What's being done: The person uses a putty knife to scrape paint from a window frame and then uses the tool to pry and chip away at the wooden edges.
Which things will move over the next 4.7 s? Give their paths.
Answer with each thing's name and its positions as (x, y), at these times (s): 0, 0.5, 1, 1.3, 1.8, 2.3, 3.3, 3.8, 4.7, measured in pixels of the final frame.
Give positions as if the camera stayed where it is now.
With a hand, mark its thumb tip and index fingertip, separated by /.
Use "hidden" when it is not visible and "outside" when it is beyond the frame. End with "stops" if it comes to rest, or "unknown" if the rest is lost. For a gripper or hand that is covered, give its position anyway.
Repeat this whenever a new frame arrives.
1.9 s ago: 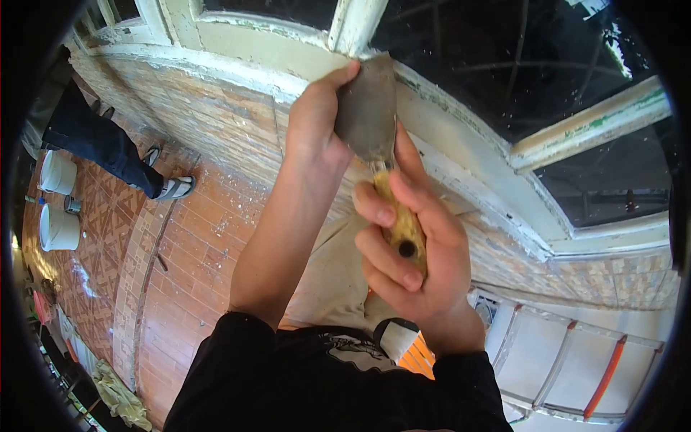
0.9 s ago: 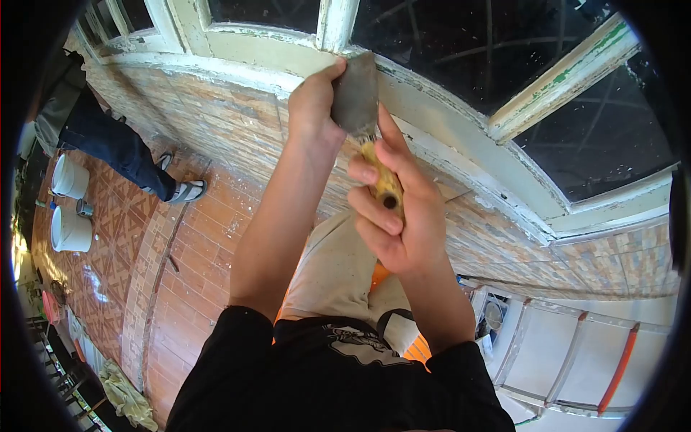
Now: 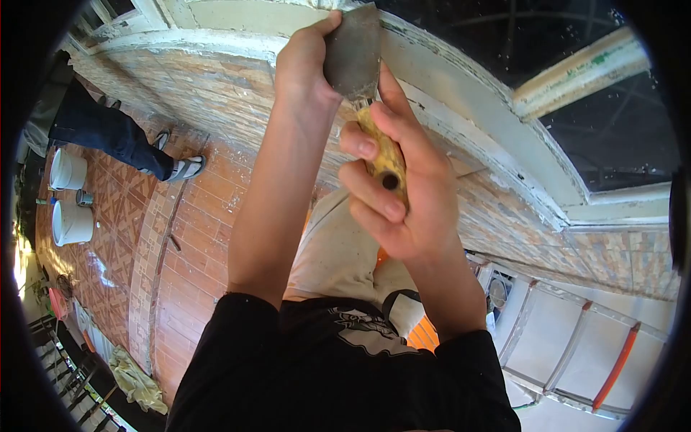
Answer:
metal putty knife with yellow handle: (360, 95) (361, 106) (349, 91) (338, 91) (343, 86) (349, 100) (343, 91) (396, 186) (396, 206)
left hand: (336, 11)/(352, 21) (332, 19)/(351, 25) (329, 18)/(343, 24) (324, 20)/(338, 25) (331, 15)/(348, 24) (329, 15)/(343, 25) (329, 14)/(336, 20) (380, 130)/(367, 127) (376, 208)/(387, 186)
right hand: (389, 102)/(368, 58) (391, 97)/(369, 49) (375, 99)/(354, 55) (360, 112)/(349, 67) (362, 102)/(350, 52) (376, 115)/(368, 65) (363, 115)/(356, 71) (403, 224)/(390, 189) (397, 248)/(406, 210)

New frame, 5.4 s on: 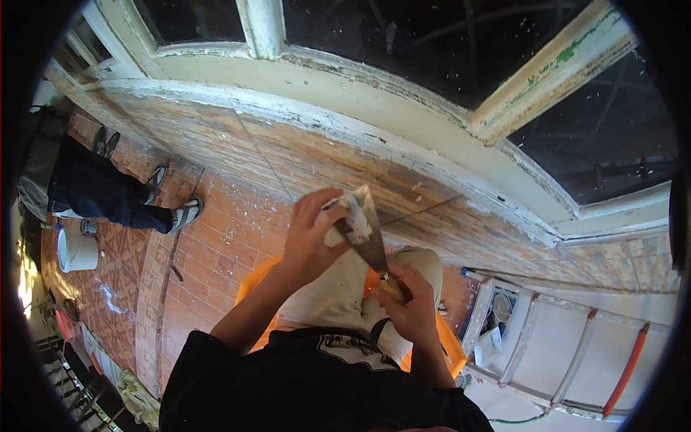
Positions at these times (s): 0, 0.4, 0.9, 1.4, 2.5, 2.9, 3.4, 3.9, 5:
metal putty knife with yellow handle: (371, 248) (364, 243) (400, 207) (404, 171) (359, 151) (345, 118) (385, 100) (370, 119) (432, 218)
left hand: (347, 238)/(345, 211) (345, 212)/(331, 192) (329, 148)/(324, 125) (366, 147)/(397, 105) (342, 136)/(369, 88) (318, 107)/(353, 63) (358, 122)/(384, 77) (346, 131)/(386, 74) (396, 195)/(440, 165)
right hand: (378, 290)/(383, 260) (377, 290)/(383, 261) (534, 368)/(476, 326) (542, 341)/(477, 295) (481, 288)/(428, 276) (496, 189)/(441, 224) (577, 108)/(532, 198) (588, 195)/(500, 265) (523, 356)/(486, 327)

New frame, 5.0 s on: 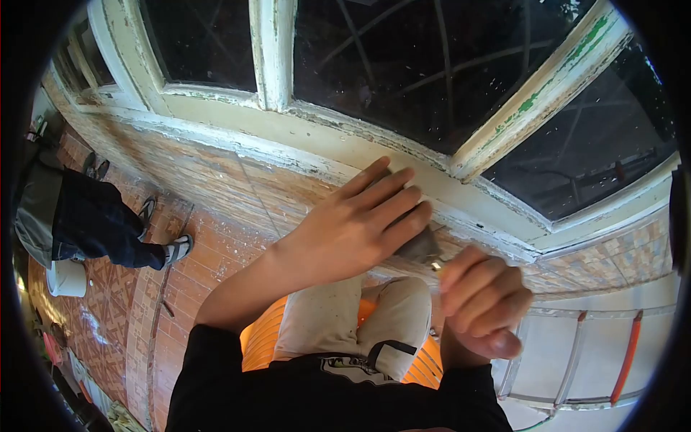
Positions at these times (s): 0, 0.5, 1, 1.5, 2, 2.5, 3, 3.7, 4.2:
metal putty knife with yellow handle: (423, 248) (477, 219) (491, 229) (497, 228) (486, 224) (447, 211) (409, 202) (364, 181) (366, 183)
left hand: (391, 232)/(426, 205) (450, 209)/(472, 174) (458, 217)/(481, 182) (455, 214)/(476, 182) (442, 205)/(468, 180) (408, 188)/(434, 166) (377, 183)/(402, 152) (340, 165)/(363, 134) (342, 167)/(365, 143)
right hand: (506, 340)/(474, 327) (579, 288)/(545, 295) (579, 291)/(548, 303) (586, 291)/(550, 305) (573, 291)/(539, 304) (545, 276)/(513, 292) (531, 260)/(487, 281) (462, 271)/(430, 274) (466, 248)/(432, 269)

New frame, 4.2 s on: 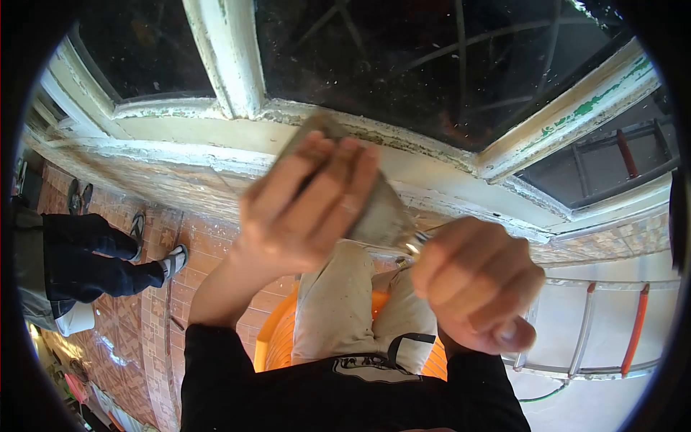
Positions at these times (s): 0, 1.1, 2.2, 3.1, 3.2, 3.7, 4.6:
metal putty knife with yellow handle: (388, 221) (397, 244) (407, 257) (401, 239) (400, 234) (408, 250) (398, 251)
left hand: (345, 184)/(376, 154) (359, 199)/(388, 168) (366, 210)/(393, 180) (356, 195)/(383, 165) (354, 195)/(381, 163) (361, 232)/(386, 198) (363, 206)/(383, 173)
right hand: (527, 325)/(476, 325) (529, 370)/(478, 365) (537, 356)/(491, 353) (536, 347)/(487, 346) (542, 344)/(487, 343) (533, 307)/(484, 319) (514, 370)/(474, 356)

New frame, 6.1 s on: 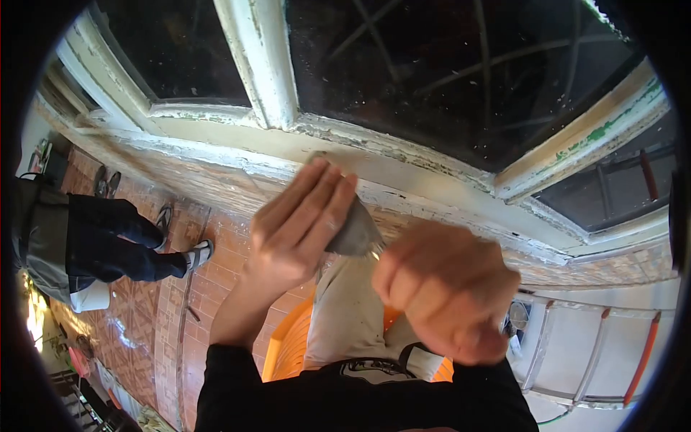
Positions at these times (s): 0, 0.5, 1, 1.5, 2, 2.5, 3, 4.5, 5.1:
metal putty knife with yellow handle: (362, 235) (437, 308) (435, 312) (459, 282) (422, 269) (427, 259) (419, 257) (406, 252) (433, 251)
left hand: (334, 208)/(346, 177) (415, 284)/(437, 264) (435, 307)/(454, 298) (464, 239)/(466, 232) (462, 223)/(441, 225) (463, 214)/(427, 228) (458, 208)/(422, 220) (447, 199)/(418, 216) (469, 201)/(434, 215)
right hand: (487, 333)/(435, 328) (483, 390)/(471, 382) (435, 348)/(433, 313) (446, 300)/(455, 267) (435, 259)/(410, 269) (441, 231)/(418, 271) (435, 226)/(410, 275) unknown

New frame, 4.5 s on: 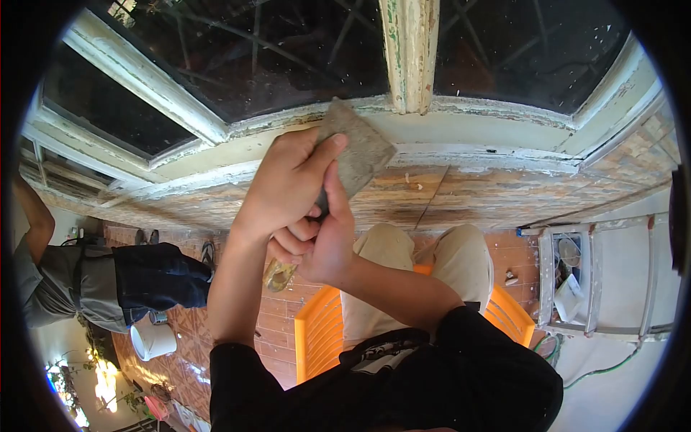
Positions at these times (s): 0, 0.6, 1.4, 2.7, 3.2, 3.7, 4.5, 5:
metal putty knife with yellow handle: (326, 194) (350, 186) (327, 193) (331, 191) (333, 208) (322, 210) (250, 206) (262, 184)
left hand: (342, 136)/(329, 161) (363, 128)/(342, 154) (356, 131)/(325, 160) (376, 131)/(339, 154) (360, 152)/(353, 172) (260, 285)/(268, 215) (180, 204)/(217, 209) (179, 190)/(230, 200)

